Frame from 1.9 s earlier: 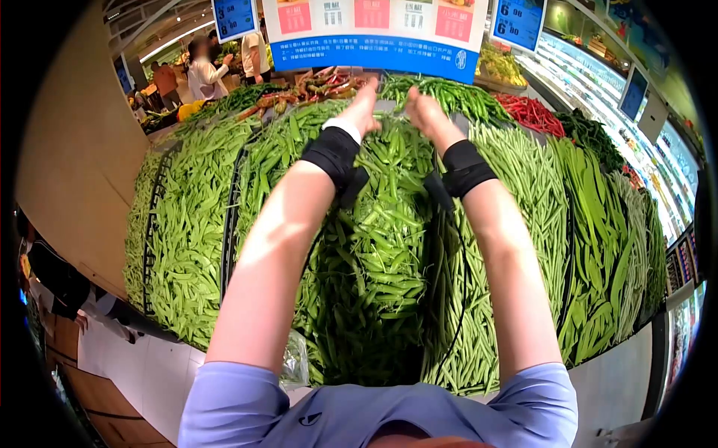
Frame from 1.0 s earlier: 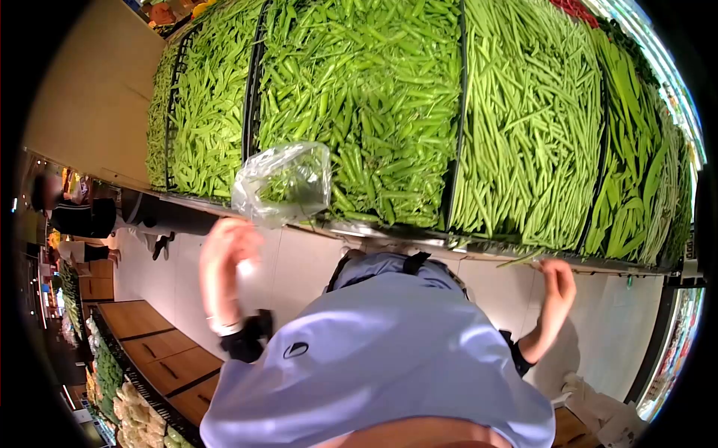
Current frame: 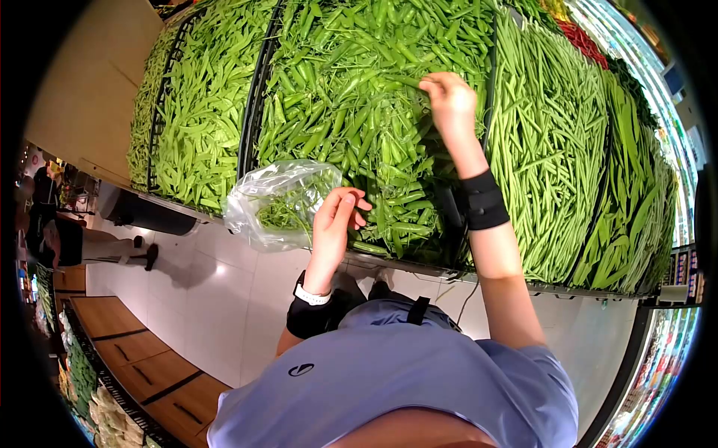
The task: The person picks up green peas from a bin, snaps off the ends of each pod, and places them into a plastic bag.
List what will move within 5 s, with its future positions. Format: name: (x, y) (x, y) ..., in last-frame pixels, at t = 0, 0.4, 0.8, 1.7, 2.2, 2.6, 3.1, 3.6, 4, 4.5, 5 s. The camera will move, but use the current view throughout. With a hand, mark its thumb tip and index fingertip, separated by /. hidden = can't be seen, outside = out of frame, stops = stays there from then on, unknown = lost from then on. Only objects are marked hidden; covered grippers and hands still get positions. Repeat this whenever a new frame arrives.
green pea pods: (408, 82) (433, 199) (432, 252) (403, 249) (221, 167) (218, 138) (268, 162) (325, 190) (319, 186) (311, 180) (183, 158)
left hand: (350, 195)/(361, 194) (412, 212)/(408, 184) (438, 259)/(441, 251) (415, 231)/(417, 235) (183, 133)/(197, 134) (181, 107)/(187, 109) (315, 158)/(319, 144) (337, 205)/(331, 190) (333, 223)/(330, 216) (311, 162)/(322, 167) (164, 133)/(171, 141)
right hand: (423, 82)/(427, 79) (462, 193)/(463, 187) (470, 248)/(470, 234) (425, 250)/(429, 251) (456, 228)/(448, 215) (341, 153)/(352, 145) (347, 166)/(352, 166) (356, 199)/(348, 188) (363, 219)/(351, 215) (341, 187)/(341, 188) (367, 201)/(355, 191)

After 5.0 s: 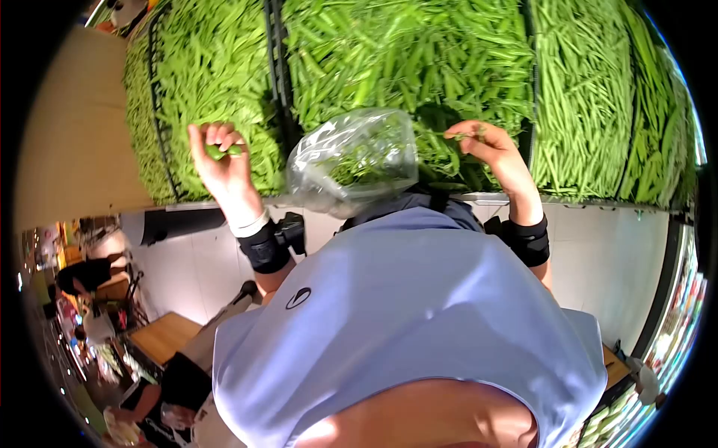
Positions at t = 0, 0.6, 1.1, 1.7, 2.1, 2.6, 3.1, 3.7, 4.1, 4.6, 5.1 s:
green pea pods: (222, 151) (269, 161) (285, 146) (316, 133) (356, 131) (364, 136) (386, 190) (386, 166) (367, 176) (342, 190) (333, 153)
green pea pod: hidden hidden (451, 84) (509, 92) (420, 116) (392, 151) (385, 196) (386, 166) hidden hidden hidden
left hand: (187, 132)/(201, 137) (243, 132)/(249, 131) (280, 118)/(287, 113) (350, 132)/(351, 116) (385, 133)/(385, 114) (391, 129)/(398, 129) (411, 170)/(411, 173) (407, 175)/(398, 169) (368, 189)/(382, 184) (356, 203)/(356, 197) (348, 161)/(344, 153)
right hand: (462, 144)/(447, 135) (445, 86)/(457, 79) (445, 82)/(456, 70) (534, 91)/(530, 83) (450, 109)/(446, 106) (401, 157)/(411, 154) (427, 162)/(420, 156) (424, 174)/(432, 173) (404, 188)/(406, 183) (384, 204)/(388, 197) (370, 144)/(366, 138)

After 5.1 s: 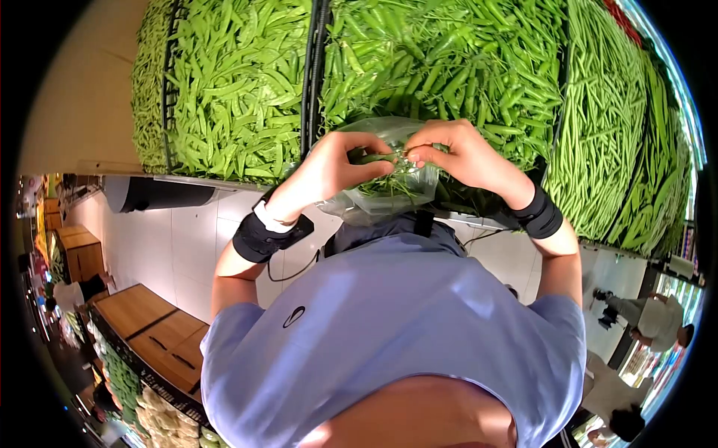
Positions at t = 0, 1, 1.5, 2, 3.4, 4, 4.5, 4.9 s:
green pea pods: (374, 158) (347, 182) (250, 155) (263, 203) (366, 171) (378, 184) (327, 184) (308, 114)
left hand: (389, 170)/(384, 160) (358, 203)/(358, 198) (233, 123)/(240, 124) (253, 174)/(257, 175) (390, 176)/(383, 166) (395, 200)/(390, 192) (347, 220)/(342, 214) (305, 76)/(312, 83)
right hand: (415, 158)/(410, 151) (432, 200)/(423, 197) (408, 88)/(390, 76) (431, 36)/(428, 26) (415, 176)/(395, 164) (416, 197)/(410, 193) (426, 217)/(429, 218) (407, 155)/(384, 140)

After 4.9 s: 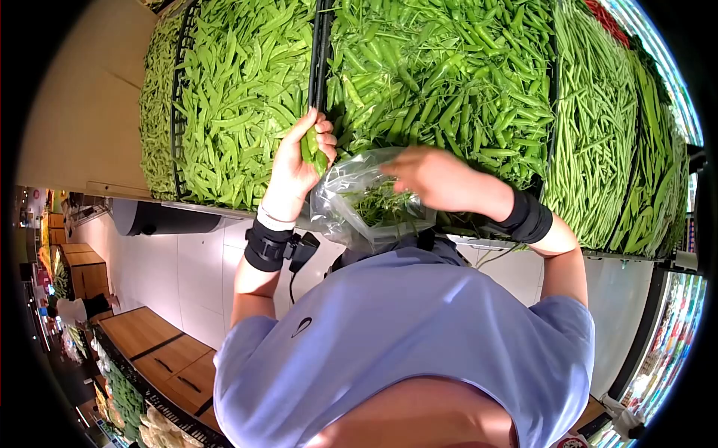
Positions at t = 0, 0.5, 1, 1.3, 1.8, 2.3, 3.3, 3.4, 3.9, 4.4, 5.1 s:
green pea pods: (313, 149) (328, 165) (349, 151) (369, 167) (374, 229) (324, 202) (322, 163) (325, 162) (339, 110) (340, 107) (360, 138)
left hand: (309, 112)/(316, 119) (330, 131)/(333, 133) (374, 147)/(369, 119) (392, 172)/(387, 160) (384, 238)/(385, 233) (339, 217)/(337, 219) (318, 131)/(319, 134) (321, 130)/(322, 134) (369, 105)/(367, 82) (365, 116)/(359, 111) (372, 154)/(375, 142)
right hand: (407, 184)/(384, 171) (460, 72)/(458, 70) (417, 110)/(411, 88) (403, 154)/(400, 152) (420, 235)/(417, 241) (431, 222)/(435, 228) (453, 55)/(455, 54) (459, 37)/(459, 38) (418, 51)/(412, 58) (404, 64)/(404, 41) (391, 143)/(390, 141)

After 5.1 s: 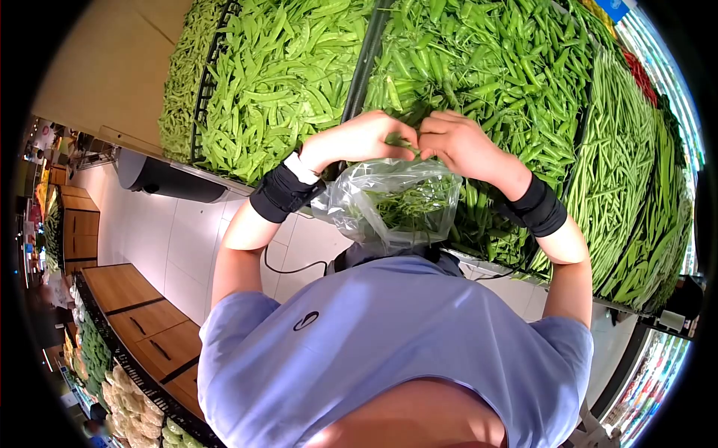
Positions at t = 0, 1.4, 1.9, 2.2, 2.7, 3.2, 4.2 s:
green pea pods: (399, 141) (353, 145) (404, 163) (405, 188) (411, 240) (407, 238) (404, 265)
left hand: (408, 159)/(413, 148) (376, 120)/(383, 123) (428, 178)/(419, 170) (420, 204)/(409, 198) (424, 253)/(426, 251) (421, 252)/(415, 253) (404, 296)/(402, 283)
right hand: (429, 153)/(429, 151) (465, 89)/(459, 102) (444, 145)/(443, 122) (436, 204)/(426, 196) (445, 258)/(446, 259) (441, 258)/(457, 258) (458, 334)/(458, 319)

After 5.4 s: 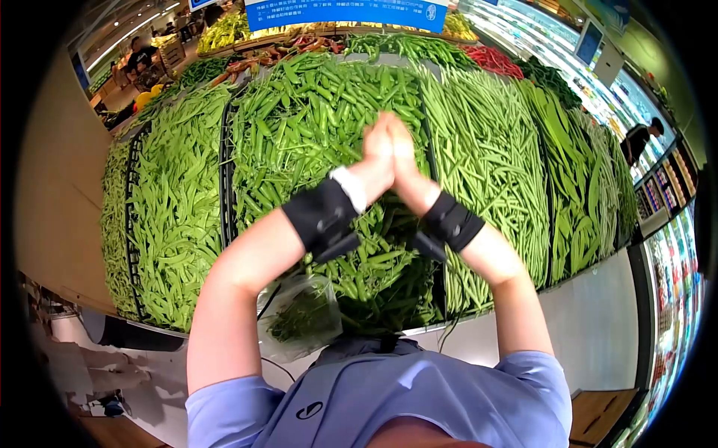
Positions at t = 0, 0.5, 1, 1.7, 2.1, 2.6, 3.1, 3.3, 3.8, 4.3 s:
green pea pod: hidden hidden hidden hidden (385, 328) (387, 332) (398, 337) (412, 340) (384, 347) (386, 341)
left hand: (384, 117)/(393, 117) (359, 30)/(366, 44) (323, 13)/(360, 30) (369, 354)/(365, 343) (386, 334)/(384, 324) (393, 336)/(386, 328) (400, 341)/(397, 333) (409, 343)/(407, 341) (398, 336)/(397, 344) (395, 345)/(394, 339)
right hand: (386, 102)/(373, 108) (382, 38)/(382, 50) (540, 161)/(522, 134) (459, 319)/(457, 301) (464, 320)/(463, 303) (424, 328)/(421, 316) (412, 338)/(412, 335) (419, 341)/(417, 338) (448, 327)/(450, 327) (355, 305)/(346, 297)

